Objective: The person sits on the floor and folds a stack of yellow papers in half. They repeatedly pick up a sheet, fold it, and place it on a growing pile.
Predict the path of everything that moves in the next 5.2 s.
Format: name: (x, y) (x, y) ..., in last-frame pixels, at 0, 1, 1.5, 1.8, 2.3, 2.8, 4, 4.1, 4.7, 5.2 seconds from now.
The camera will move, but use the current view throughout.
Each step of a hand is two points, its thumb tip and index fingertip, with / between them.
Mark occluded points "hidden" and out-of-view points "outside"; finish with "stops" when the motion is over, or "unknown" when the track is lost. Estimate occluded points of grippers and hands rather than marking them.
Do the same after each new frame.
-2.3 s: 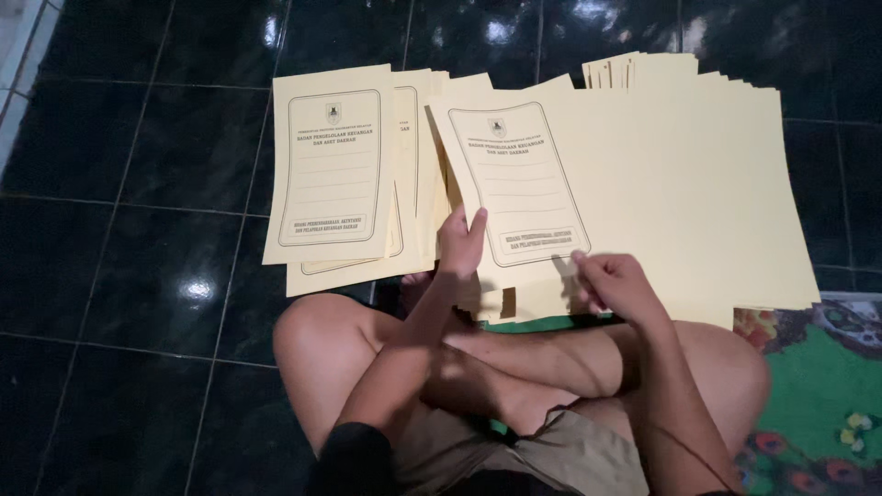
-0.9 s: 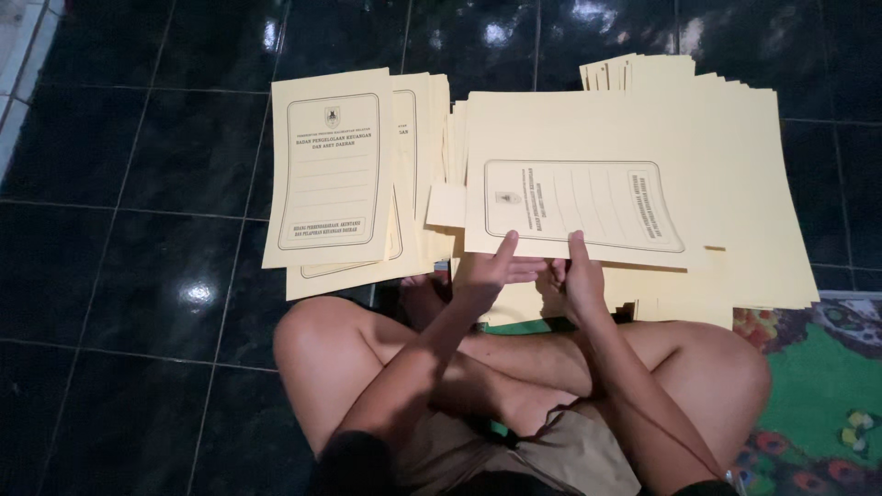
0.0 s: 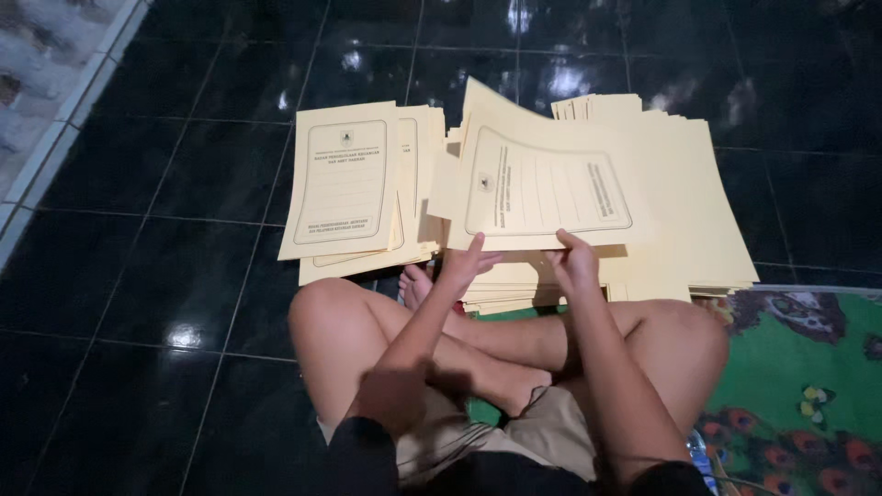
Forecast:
yellow printed paper folder: (537, 176) (544, 90) (557, 82) (586, 67) (538, 113) (543, 171) (533, 183) (531, 185) (531, 184) (523, 160)
left hand: (478, 236)/(487, 249) (477, 189)/(469, 173) (438, 78)/(428, 63) (458, 78)/(439, 63) (504, 166)/(446, 132) (505, 259)/(501, 243) (500, 282)/(511, 274) (502, 284)/(514, 276) (504, 279)/(516, 274) (514, 282)/(519, 276)
right hand: (559, 238)/(559, 235) (609, 181)/(605, 155) (707, 233)/(684, 184) (647, 236)/(650, 213) (562, 208)/(572, 223) (579, 223)/(604, 225) (576, 233)/(594, 243) (578, 232)/(592, 244) (573, 237)/(588, 244) (549, 198)/(546, 196)

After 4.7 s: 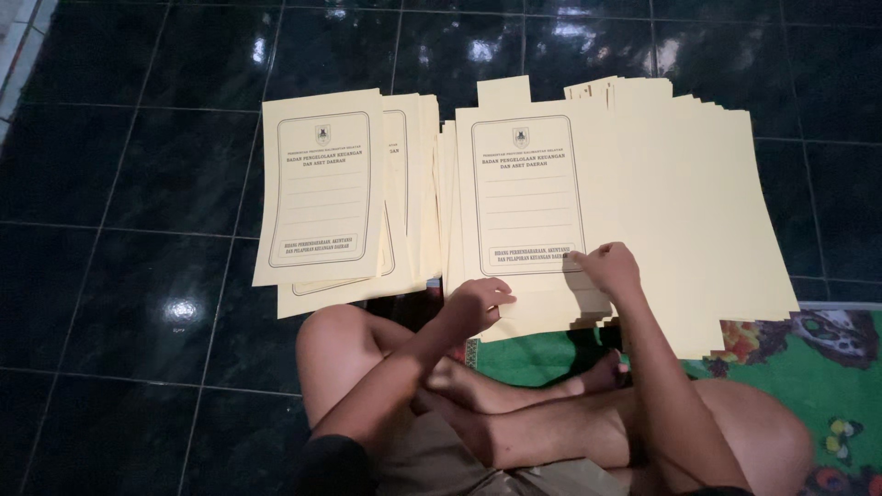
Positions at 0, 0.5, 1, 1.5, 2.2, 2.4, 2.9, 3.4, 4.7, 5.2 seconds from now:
yellow printed paper folder: (531, 193) (522, 176) (465, 166) (498, 176) (513, 182) (514, 183) (492, 187) (486, 186) (489, 207) (489, 246)
left hand: (500, 304)/(513, 299) (512, 313)/(517, 306) (499, 265)/(483, 234) (490, 274)/(499, 253) (507, 297)/(513, 271) (512, 297)/(514, 262) (514, 297)/(505, 293) (518, 297)/(513, 292) (519, 354)/(538, 340) (498, 389)/(515, 381)
right hand: (578, 257)/(594, 261) (553, 233)/(550, 227) (527, 289)/(522, 262) (519, 283)/(535, 253) (591, 285)/(634, 250) (604, 267)/(654, 252) (578, 290)/(590, 282) (530, 288)/(538, 307) (609, 223)/(597, 261) (654, 203)/(629, 217)

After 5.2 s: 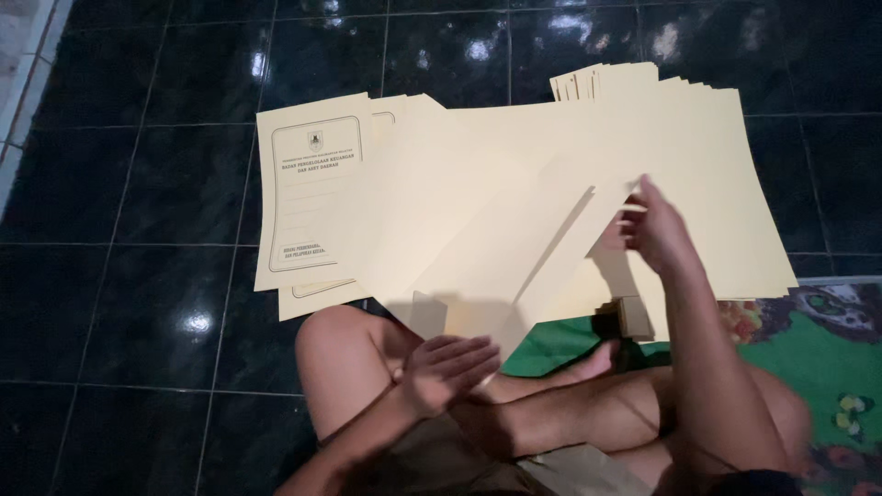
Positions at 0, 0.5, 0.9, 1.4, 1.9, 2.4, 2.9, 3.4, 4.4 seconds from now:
yellow printed paper folder: (475, 234) (496, 220) (538, 202) (532, 205) (523, 246) (529, 245) (564, 230) (584, 230) (550, 264)
left hand: (487, 372)/(504, 363) (564, 209)/(543, 162) (584, 80)/(573, 8) (594, 100)/(587, 113) (636, 165)/(615, 175) (601, 152)/(587, 168) (480, 163)/(444, 154) (471, 100)/(526, 138) (609, 209)/(595, 207)
right hand: (639, 182)/(617, 198) (616, 227)/(613, 219) (656, 211)/(662, 213) (661, 200)/(665, 181) (676, 166)/(677, 170) (689, 176)/(743, 116) (719, 196)/(723, 181) (691, 176)/(694, 158) (621, 192)/(621, 189)

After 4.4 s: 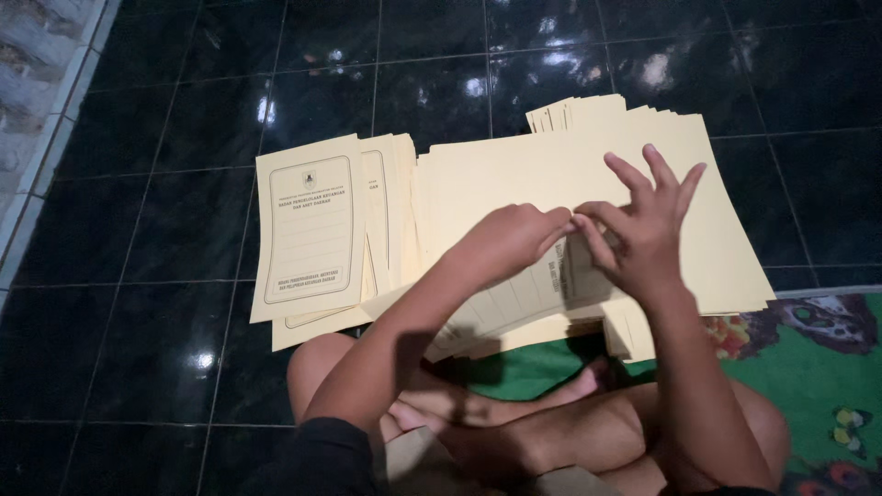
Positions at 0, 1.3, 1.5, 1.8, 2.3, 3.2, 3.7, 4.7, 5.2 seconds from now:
yellow printed paper folder: (517, 287) (389, 223) (358, 269) (234, 266) (199, 276) (257, 241) stops
yellow printed paper folder: (599, 200) (599, 200) (599, 200) (599, 200) (599, 200) (580, 224) (538, 197) (448, 217) (441, 215)
left hand: (566, 233)/(557, 231) (374, 248)/(382, 254) (356, 282)/(363, 272) (286, 290)/(292, 278) (329, 276)/(324, 263) (454, 277)/(437, 254) (444, 271)/(472, 261) (421, 230)/(433, 227) (479, 297)/(472, 296)
right hand: (577, 216)/(577, 214) (596, 219)/(593, 209) (476, 281)/(490, 301) (417, 285)/(434, 294) (439, 304)/(444, 293) (508, 321)/(504, 305) (581, 238)/(560, 230) (436, 356)/(431, 295) (521, 330)/(504, 287)

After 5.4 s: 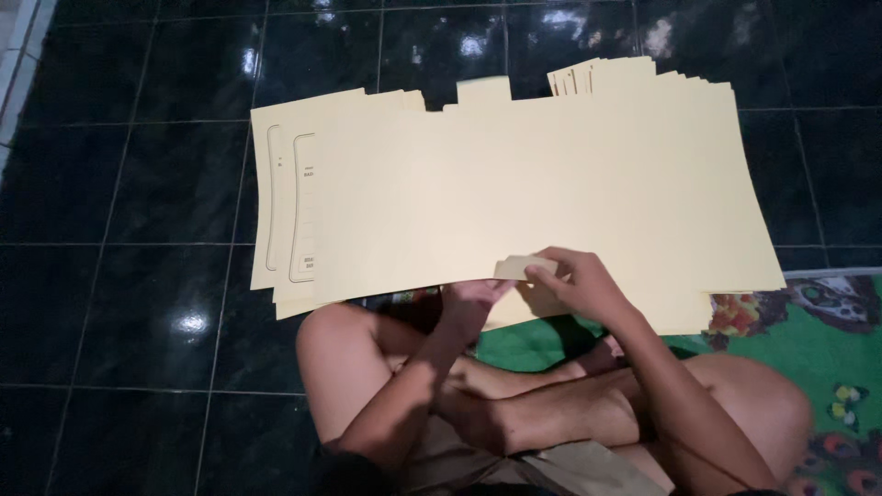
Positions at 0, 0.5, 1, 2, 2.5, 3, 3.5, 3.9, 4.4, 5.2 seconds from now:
yellow printed paper folder: (462, 190) (459, 188) (443, 187) (501, 176) (494, 169) (482, 158) (487, 161) (489, 170) (495, 175) (487, 165)
left hand: (507, 289)/(506, 288) (502, 275)/(496, 262) (464, 253)/(452, 264) (458, 240)/(412, 187) (501, 278)/(487, 265) (488, 269)/(456, 257) (462, 251)/(440, 268) (473, 260)/(446, 223) (475, 277)/(469, 241) (418, 230)/(423, 217)
right hand: (529, 271)/(524, 266) (507, 282)/(503, 267) (537, 259)/(535, 249) (578, 246)/(590, 247) (602, 221)/(572, 244) (532, 236)/(516, 262) (534, 230)/(514, 248) (518, 239)/(515, 272) (618, 199)/(603, 236) (599, 223)/(577, 244)

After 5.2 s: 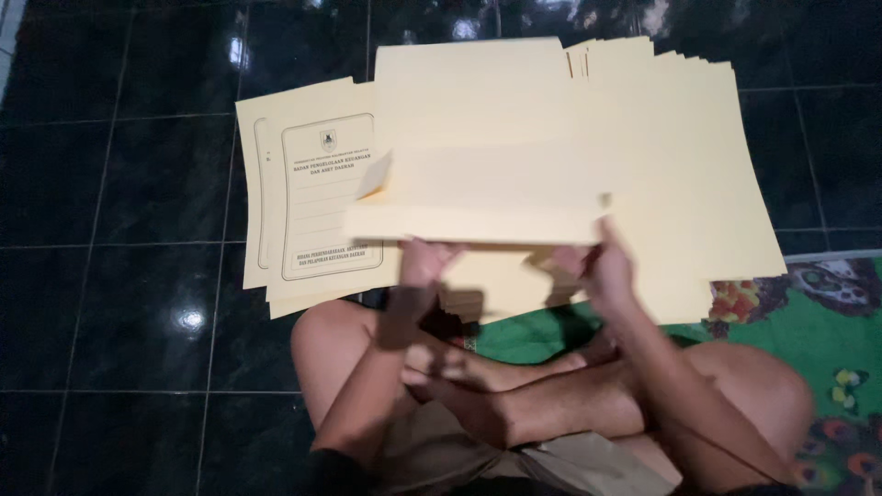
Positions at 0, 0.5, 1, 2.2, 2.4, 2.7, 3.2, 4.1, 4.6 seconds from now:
yellow printed paper folder: (482, 152) (448, 172) (497, 173) (550, 167) (502, 175) (494, 184) (500, 164) (527, 194) (494, 204)
left hand: (413, 219)/(418, 206) (444, 255)/(456, 253) (498, 292)/(485, 278) (479, 279)/(479, 268) (487, 278)/(492, 264) (484, 287)/(501, 278) (470, 262)/(466, 248) (488, 279)/(485, 269) (467, 241)/(475, 257)
right hand: (597, 209)/(575, 232) (548, 224)/(506, 230) (548, 220)/(556, 253) (618, 207)/(659, 216) (554, 240)/(555, 223) (495, 299)/(482, 262) (544, 226)/(554, 253) (623, 199)/(593, 224) (600, 210)/(570, 220)

